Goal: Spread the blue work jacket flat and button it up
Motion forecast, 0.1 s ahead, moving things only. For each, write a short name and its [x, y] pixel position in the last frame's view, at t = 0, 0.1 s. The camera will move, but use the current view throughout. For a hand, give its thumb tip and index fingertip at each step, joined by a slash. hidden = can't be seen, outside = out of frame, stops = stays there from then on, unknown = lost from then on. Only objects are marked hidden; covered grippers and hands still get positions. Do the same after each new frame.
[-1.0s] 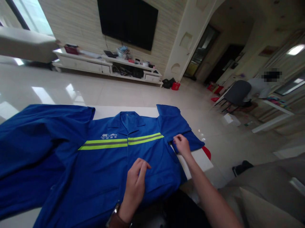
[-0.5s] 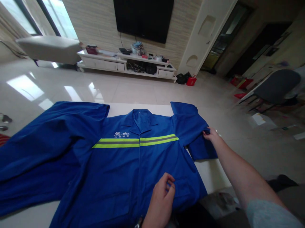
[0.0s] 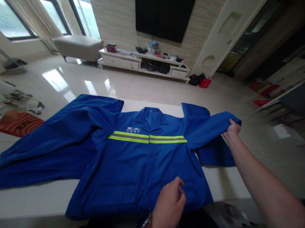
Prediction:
left hand: [181, 195]/[185, 191] [184, 201]/[189, 196]
right hand: [228, 118]/[225, 116] [221, 109]/[218, 109]

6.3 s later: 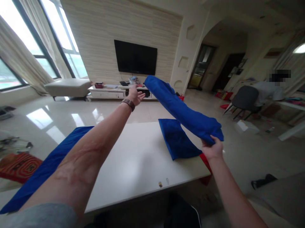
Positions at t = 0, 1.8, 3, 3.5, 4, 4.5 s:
blue work jacket with gray-green stripe: [185, 113] [179, 141] stops
blue buttoned work jacket with double neon stripe: [45, 166] [108, 169] [129, 212] outside [85, 74] [113, 167]
left hand: [139, 85]/[139, 87] [128, 186]/[122, 181] [111, 203]/[120, 192] [22, 211]/[31, 202] outside [69, 209]/[78, 201]
right hand: [209, 136]/[210, 131] [149, 170]/[150, 167] unknown

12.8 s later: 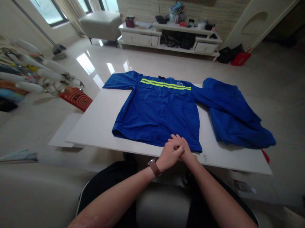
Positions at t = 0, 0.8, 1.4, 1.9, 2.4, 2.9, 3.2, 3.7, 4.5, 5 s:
left hand: [183, 146]/[184, 153] [168, 138]/[171, 139] [165, 132]/[162, 134] [169, 132]/[165, 135] [170, 134]/[168, 137] [170, 135]/[175, 141] [178, 139]/[178, 145] [180, 152]/[181, 155] [174, 136]/[177, 149] [170, 133]/[171, 135]

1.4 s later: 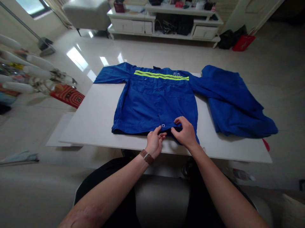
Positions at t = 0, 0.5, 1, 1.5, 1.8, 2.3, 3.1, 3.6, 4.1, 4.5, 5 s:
left hand: [161, 126]/[158, 129] [165, 126]/[161, 129] [166, 128]/[164, 132] [166, 129]/[171, 135] [175, 133]/[174, 140] [177, 146]/[179, 150] [171, 130]/[174, 144] [166, 128]/[167, 129] [164, 126]/[164, 128] [161, 125]/[160, 128] [162, 127]/[163, 129]
right hand: [173, 128]/[173, 125] [168, 125]/[167, 129] [168, 124]/[169, 128] [171, 122]/[170, 126] [170, 122]/[170, 127] [169, 123]/[169, 128] [170, 123]/[170, 127] [169, 123]/[169, 128] [166, 127]/[166, 128] stops

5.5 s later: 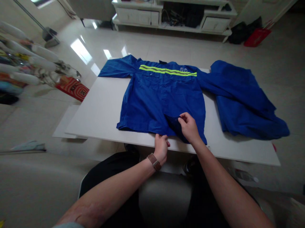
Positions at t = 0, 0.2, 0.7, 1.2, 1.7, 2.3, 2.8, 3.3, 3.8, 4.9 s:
blue buttoned work jacket with double neon stripe: [165, 99] [165, 100] [164, 103] [163, 105] [164, 105] [165, 106] [165, 107] [164, 108] stops
left hand: [168, 136]/[168, 136] [181, 149]/[181, 154] [157, 133]/[156, 134] [164, 133]/[164, 132] [169, 127]/[169, 127] [170, 128]/[167, 123] [167, 124]/[168, 121] [168, 125]/[172, 125] [167, 128]/[170, 128] [161, 140]/[163, 143]
right hand: [178, 117]/[179, 118] [174, 123]/[174, 122] [177, 134]/[177, 133] [169, 136]/[169, 131] [174, 128]/[170, 128] [172, 124]/[174, 125] [173, 124]/[174, 126] [174, 124]/[172, 124] [173, 125]/[173, 126] [174, 132]/[171, 129]

